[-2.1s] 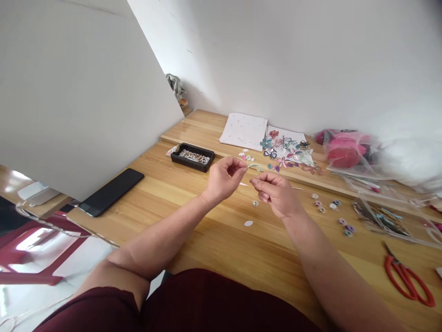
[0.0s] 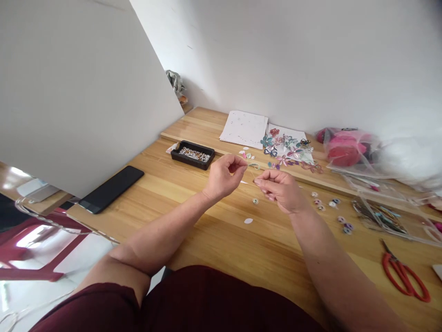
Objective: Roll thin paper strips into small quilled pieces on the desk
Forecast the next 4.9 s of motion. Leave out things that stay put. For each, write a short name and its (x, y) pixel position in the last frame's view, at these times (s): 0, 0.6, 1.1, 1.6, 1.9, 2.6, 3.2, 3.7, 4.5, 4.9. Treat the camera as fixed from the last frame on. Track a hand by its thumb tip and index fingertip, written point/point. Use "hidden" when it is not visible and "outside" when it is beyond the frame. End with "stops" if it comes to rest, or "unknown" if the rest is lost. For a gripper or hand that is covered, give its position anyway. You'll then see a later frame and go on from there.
pale green and white paper strip piece: (253, 166) (266, 184) (254, 169) (265, 188) (265, 179) (260, 179) (264, 180) (254, 167) (262, 178) (256, 168)
left hand: (244, 167)/(245, 168) (261, 182)/(256, 184) (245, 170)/(246, 171) (259, 187)/(256, 187) (259, 179)/(254, 179) (251, 179)/(250, 179) (260, 180)/(254, 179) (246, 169)/(245, 169) (257, 178)/(252, 178) (247, 170)/(246, 170)
right hand: (254, 181)/(258, 184) (260, 175)/(262, 176) (257, 178)/(258, 181) (263, 173)/(262, 175) (256, 177)/(260, 178) (261, 175)/(260, 177) (257, 180)/(260, 178) (250, 181)/(253, 184) (260, 178)/(263, 177) (247, 180)/(253, 182)

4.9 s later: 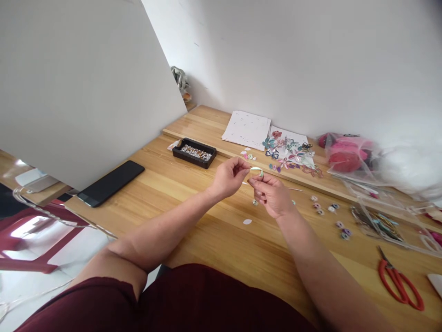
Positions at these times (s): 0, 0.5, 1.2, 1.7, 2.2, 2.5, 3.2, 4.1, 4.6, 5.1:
right hand: (248, 180)/(255, 183) (249, 181)/(255, 184) (252, 180)/(257, 182) (254, 178)/(259, 181) (249, 180)/(253, 184) (256, 173)/(258, 170) (261, 174)/(259, 175) stops

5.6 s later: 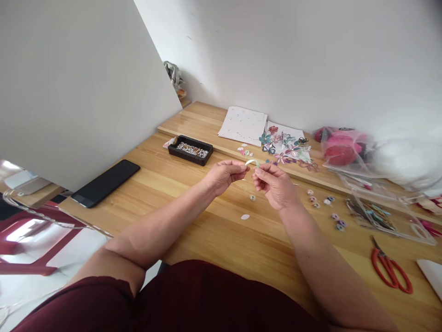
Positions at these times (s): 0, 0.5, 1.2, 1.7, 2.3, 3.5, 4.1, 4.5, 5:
pale green and white paper strip piece: (252, 161) (254, 166) (255, 165) (253, 166) (253, 167) (254, 171) stops
left hand: (248, 167)/(244, 168) (252, 170)/(247, 171) (251, 170)/(246, 171) (251, 171)/(246, 172) (252, 172)/(248, 173) (252, 174)/(249, 177) stops

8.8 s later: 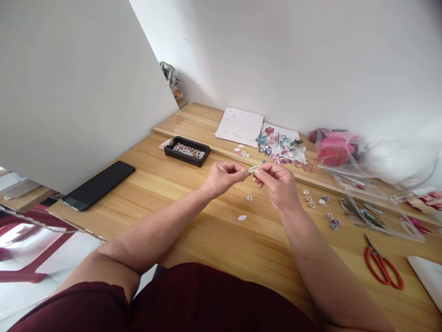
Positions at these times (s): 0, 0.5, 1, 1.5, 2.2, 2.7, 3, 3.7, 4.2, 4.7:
pale green and white paper strip piece: (253, 170) (250, 164) (245, 160) (249, 177) (248, 169) (254, 172) (247, 165) (256, 174) (251, 167) (251, 167)
left hand: (251, 173)/(247, 175) (249, 169)/(244, 172) (246, 166)/(241, 168) (245, 177)/(244, 181) (242, 170)/(243, 174) (249, 172)/(247, 173) (241, 167)/(241, 169) (250, 175)/(248, 175) (248, 171)/(244, 171) (249, 171)/(242, 172)
right hand: (254, 170)/(256, 174) (245, 172)/(247, 172) (248, 178)/(248, 183) (255, 175)/(252, 179) (248, 178)/(246, 183) (248, 176)/(254, 179) (242, 179)/(244, 185) (252, 176)/(258, 175) (245, 176)/(250, 179) (242, 180)/(247, 180)

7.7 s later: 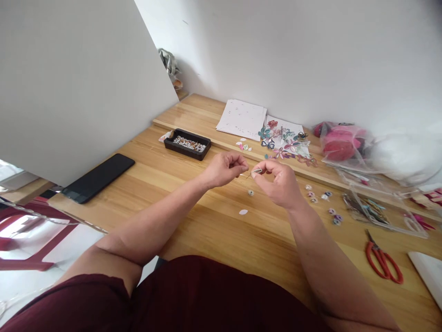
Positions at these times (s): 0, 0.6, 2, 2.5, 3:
pale green and white paper strip piece: (259, 172) (264, 164) (254, 173) (262, 166) (265, 162)
left hand: (248, 169)/(245, 170) (252, 173)/(248, 175) (247, 169)/(246, 172) (259, 170)/(250, 173) (252, 168)/(246, 171)
right hand: (255, 174)/(255, 177) (261, 165)/(260, 167) (251, 177)/(252, 180) (261, 166)/(266, 171) (259, 164)/(262, 167)

